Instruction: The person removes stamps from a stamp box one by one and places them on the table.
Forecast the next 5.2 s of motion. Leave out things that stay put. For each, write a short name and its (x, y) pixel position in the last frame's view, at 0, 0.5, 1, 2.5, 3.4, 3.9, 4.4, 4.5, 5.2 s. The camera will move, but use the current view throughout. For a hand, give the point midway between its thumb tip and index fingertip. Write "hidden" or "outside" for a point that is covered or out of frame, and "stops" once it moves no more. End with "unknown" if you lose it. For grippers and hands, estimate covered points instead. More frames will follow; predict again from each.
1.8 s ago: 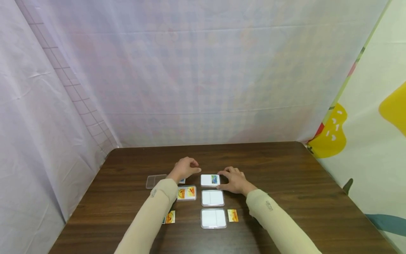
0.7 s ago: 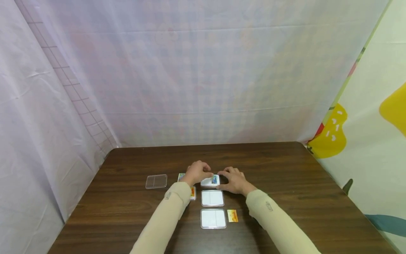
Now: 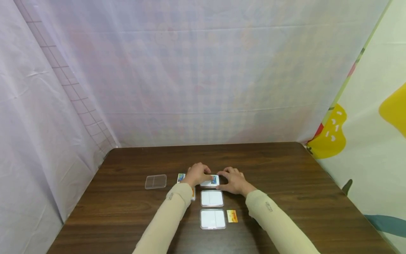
blue-green picture stamp: (214, 181) (214, 180) (214, 179) (213, 178) (211, 176) (209, 175) (203, 172) (201, 170) (192, 172)
left hand: (218, 175) (218, 176) (218, 175) (216, 175) (214, 172) (212, 171) (205, 169) (204, 168) (195, 170)

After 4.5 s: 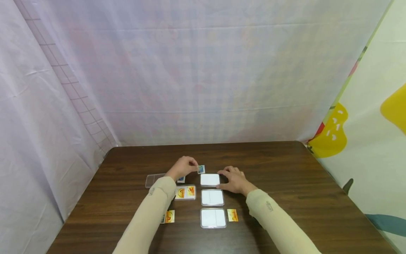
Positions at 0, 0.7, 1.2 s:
blue-green picture stamp: (201, 169) (193, 171) (191, 176)
left hand: (204, 167) (196, 169) (195, 172)

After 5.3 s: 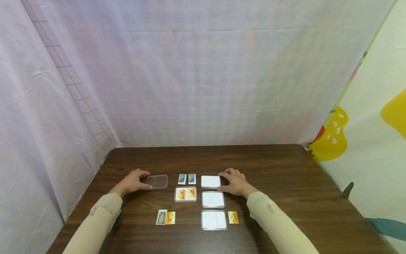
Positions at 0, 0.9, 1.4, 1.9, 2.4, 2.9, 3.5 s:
clear plastic box lid: (157, 182) (157, 181) (157, 181) (157, 179) (159, 176) (167, 171) (182, 166)
left hand: (158, 180) (159, 181) (159, 181) (158, 179) (161, 176) (169, 171) (183, 166)

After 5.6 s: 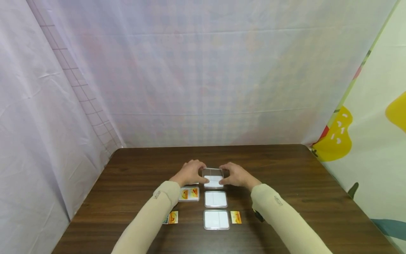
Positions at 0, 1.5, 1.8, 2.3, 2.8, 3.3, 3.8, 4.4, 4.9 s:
left hand: (213, 174) (213, 179) (214, 179) (212, 177) (206, 174) (200, 176) (191, 179) (188, 187) (188, 191)
right hand: (225, 174) (225, 179) (225, 179) (225, 179) (226, 178) (223, 177) (217, 181) (207, 188) (203, 190)

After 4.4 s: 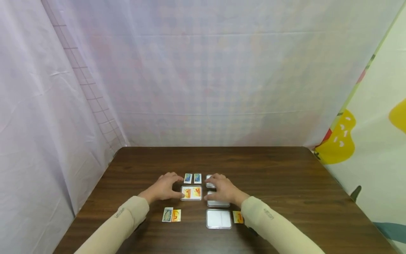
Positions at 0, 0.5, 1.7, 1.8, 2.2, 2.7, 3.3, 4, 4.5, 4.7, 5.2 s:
clear plastic box lid: (192, 193) (192, 193) (191, 193) (191, 193) (191, 193) (191, 192) (191, 192) (185, 187) (172, 185) (167, 184) (156, 186)
left hand: (191, 186) (191, 190) (192, 191) (192, 191) (192, 191) (192, 191) (192, 190) (187, 186) (174, 183) (169, 183) (158, 185)

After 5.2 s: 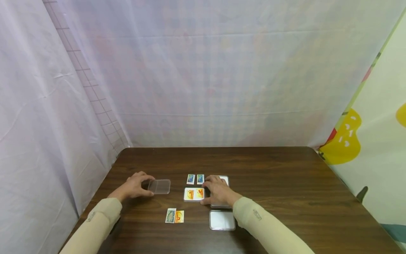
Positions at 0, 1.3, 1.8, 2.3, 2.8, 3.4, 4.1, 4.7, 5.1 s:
left hand: (161, 186) (167, 179) (181, 181) (191, 186) (194, 188) (195, 189) (194, 189) (194, 187) (193, 185)

